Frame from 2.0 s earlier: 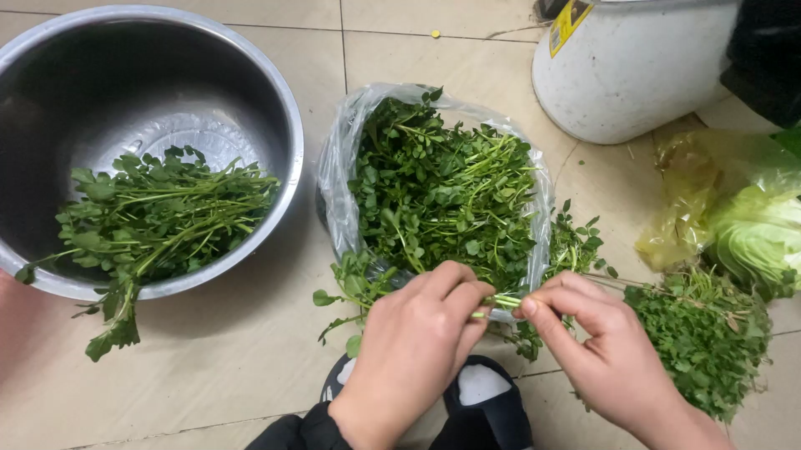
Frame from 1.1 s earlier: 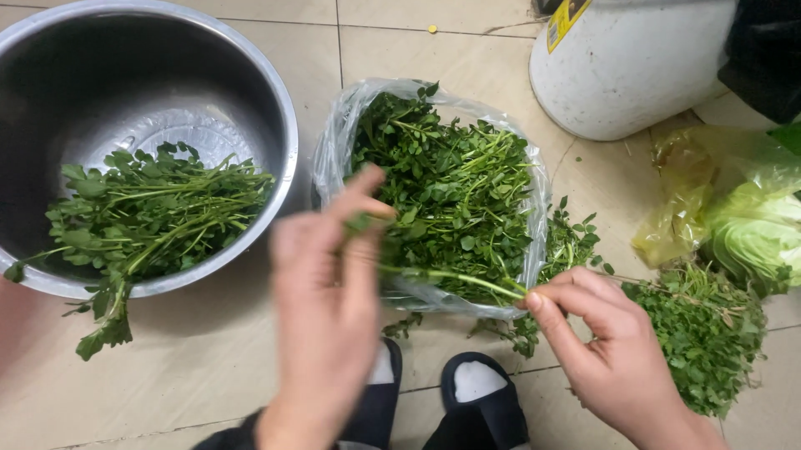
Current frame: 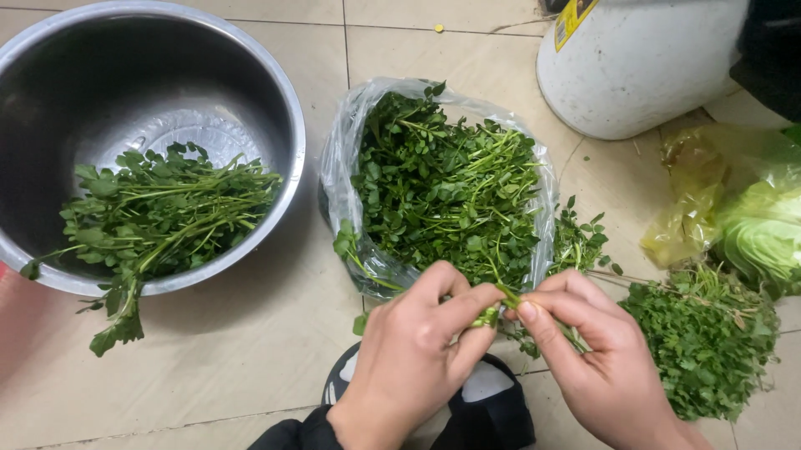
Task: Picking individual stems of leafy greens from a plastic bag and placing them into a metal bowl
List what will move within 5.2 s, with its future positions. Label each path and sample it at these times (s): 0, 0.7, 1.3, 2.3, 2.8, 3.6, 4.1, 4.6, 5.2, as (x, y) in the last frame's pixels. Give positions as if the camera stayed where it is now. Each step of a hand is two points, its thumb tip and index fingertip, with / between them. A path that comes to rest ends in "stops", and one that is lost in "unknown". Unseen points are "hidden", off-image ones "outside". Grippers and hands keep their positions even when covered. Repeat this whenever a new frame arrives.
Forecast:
bunch of leafy green stems: (390, 285) (44, 179) (88, 206) (120, 211) (120, 211) hidden hidden hidden hidden
leafy green sprig: hidden hidden hidden hidden (529, 252) (507, 312) (438, 278) (398, 331) (398, 362)
left hand: (491, 321)/(498, 294) (203, 149)/(217, 134) (216, 245)/(199, 164) (344, 280)/(338, 211) (497, 321)/(499, 312) (480, 291)/(496, 282) (376, 225)/(388, 214) (387, 238)/(405, 232) (397, 269)/(399, 269)
right hand: (526, 312)/(514, 318) (670, 247)/(658, 243) (586, 296)/(590, 284) (525, 236)/(525, 210) (590, 240)/(581, 241) (567, 316)/(556, 303) (577, 310)/(581, 283) (496, 276)/(487, 261) (449, 282)/(454, 293)

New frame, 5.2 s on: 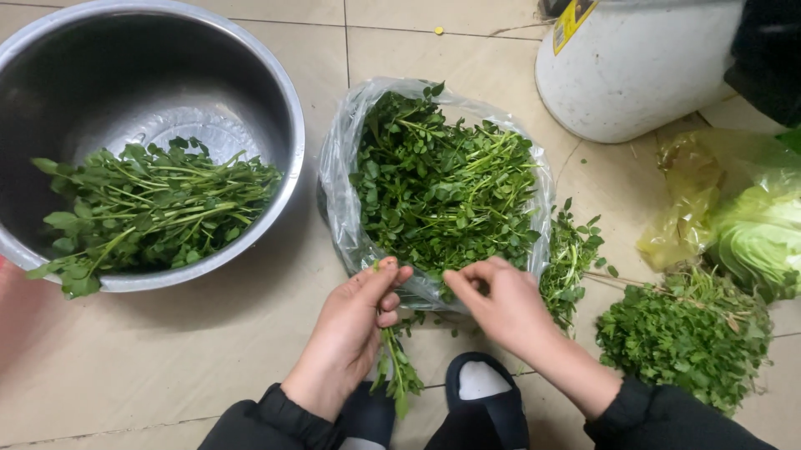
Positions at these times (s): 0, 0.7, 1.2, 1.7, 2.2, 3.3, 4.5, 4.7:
leafy green sprig: (396, 356) (383, 343) (75, 190) hidden hidden hidden hidden hidden
left hand: (395, 265)/(397, 264) (392, 258)/(406, 263) (172, 183)/(193, 168) (222, 226)/(228, 169) (326, 314)/(355, 297) (475, 309)/(492, 300) (184, 179)/(197, 160) (176, 218)/(170, 180)
right hand: (446, 279)/(452, 289) (425, 336)/(420, 308) (468, 333)/(479, 330) (455, 329)/(458, 335) (413, 338)/(409, 304) (510, 215)/(506, 219) (531, 256)/(525, 248) (539, 252)/(536, 245)

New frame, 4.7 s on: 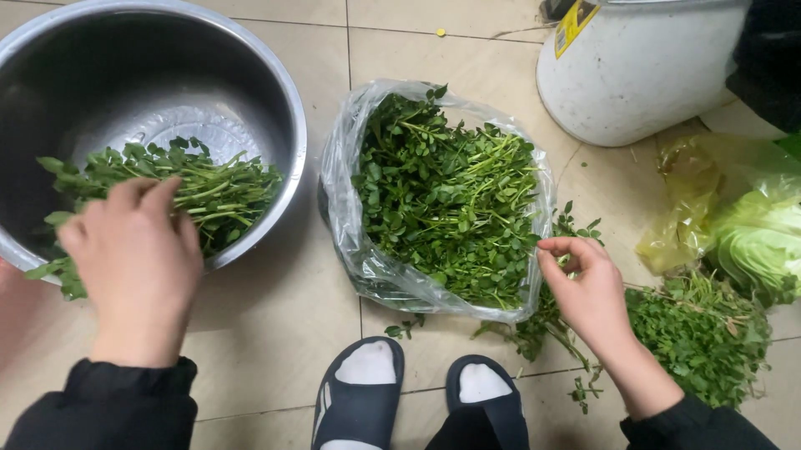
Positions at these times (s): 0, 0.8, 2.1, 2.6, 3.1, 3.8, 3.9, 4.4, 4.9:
long curved leafy stem: hidden hidden hidden hidden (455, 233) (424, 264) (425, 263) (409, 250) (392, 280)
left hand: (180, 217)/(175, 179) (453, 317)/(462, 284) (447, 322)/(455, 291) (449, 322)/(455, 293) (467, 312)/(467, 300) (465, 303)/(470, 282) (466, 303)/(469, 288) (396, 258)/(408, 247) (373, 255)/(385, 235)
right hand: (542, 256)/(539, 248) (483, 234)/(488, 210) (596, 242)/(604, 222) (530, 208)/(528, 209) (563, 228)/(555, 244) (519, 280)/(508, 288) (519, 283)/(509, 288) (586, 269)/(585, 282) (532, 228)/(526, 220)

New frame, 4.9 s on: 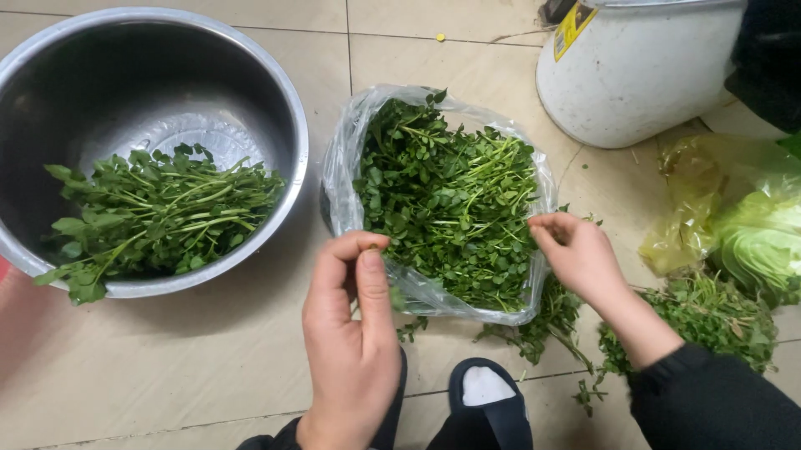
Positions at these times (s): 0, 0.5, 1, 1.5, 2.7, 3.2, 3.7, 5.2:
long curved leafy stem: (390, 285) (398, 298) (405, 300) (418, 310) (393, 272) (393, 260) (404, 262) (94, 233)
thin leafy green stem: hidden hidden (479, 237) (464, 281) (396, 276) (393, 260) (404, 262) (94, 233)
left hand: (371, 260)/(383, 240) (425, 275)/(439, 261) (434, 280)/(447, 266) (457, 299)/(462, 278) (382, 254)/(403, 251) (399, 263)/(419, 253) (427, 268)/(429, 255) (230, 195)/(219, 190)
right hand: (532, 231)/(526, 224) (520, 207)/(532, 184) (516, 210)/(513, 215) (500, 269)/(490, 268) (551, 229)/(551, 227) (530, 203)/(537, 186) (540, 226)/(538, 230) (573, 236)/(571, 236)

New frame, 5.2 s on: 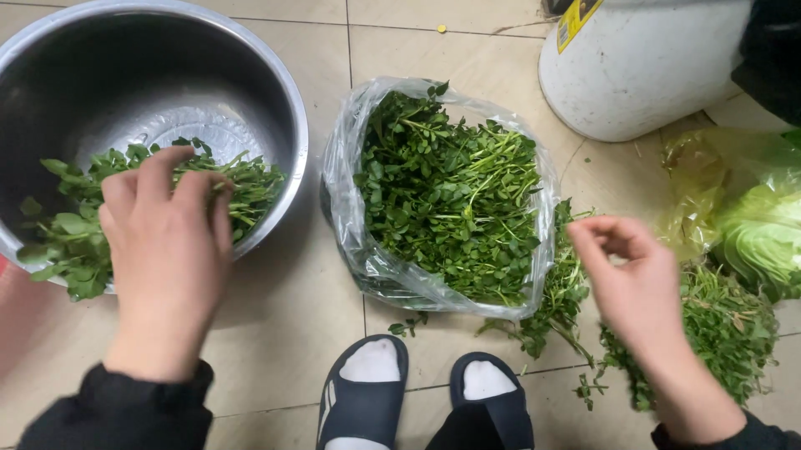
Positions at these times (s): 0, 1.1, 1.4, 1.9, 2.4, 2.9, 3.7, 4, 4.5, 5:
long branched leafy stem: hidden hidden hidden (460, 226) (481, 231) (420, 249) (432, 267) (427, 275) (418, 265) (422, 270)
left hand: (226, 192)/(215, 188) (460, 306)/(479, 292) (460, 308)/(475, 296) (459, 310)/(474, 295) (457, 287)/(457, 271) (479, 310)/(489, 292) (424, 289)/(423, 290) (418, 297)/(411, 303) (464, 312)/(459, 301) (466, 317)/(468, 315)
right hand: (573, 232)/(571, 232) (501, 240)/(502, 215) (502, 231)/(504, 215) (500, 241)/(505, 221) (593, 251)/(588, 246) (498, 300)/(484, 306) (503, 303)/(489, 310) (500, 301)/(500, 335) (489, 318)/(487, 325) (485, 325)/(481, 329)

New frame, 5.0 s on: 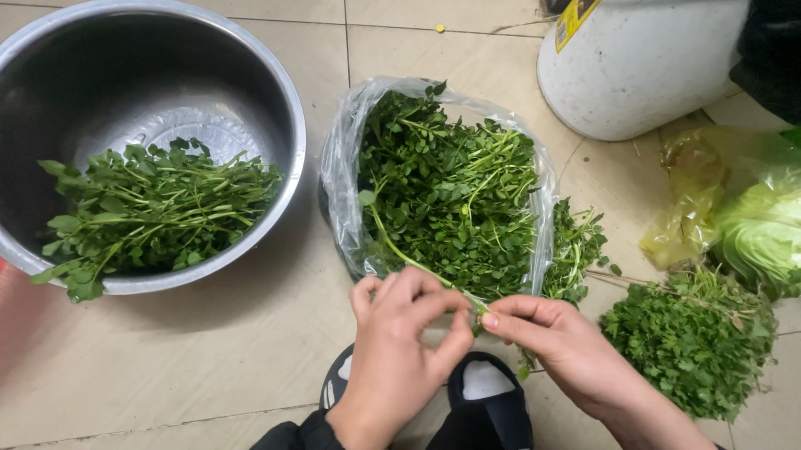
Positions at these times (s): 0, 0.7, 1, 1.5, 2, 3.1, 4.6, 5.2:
long branched leafy stem: (423, 269) (456, 276) (408, 271) (399, 275) (379, 211) (397, 238) (428, 289) (392, 249)
short leafy green stem: hidden hidden hidden hidden hidden (491, 186) (472, 290) (421, 266)
left hand: (467, 315)/(469, 314) (440, 292)/(442, 260) (471, 310)/(472, 289) (473, 310)/(482, 298) (371, 237)/(387, 224) (395, 248)/(411, 231) (453, 295)/(459, 288) (399, 254)/(418, 259)
right hand: (486, 323)/(482, 327) (551, 318)/(537, 319) (526, 335)/(522, 345) (518, 334)/(512, 340) (616, 249)/(610, 248) (525, 182)/(530, 181) (504, 304)/(505, 297) (612, 265)/(613, 267)

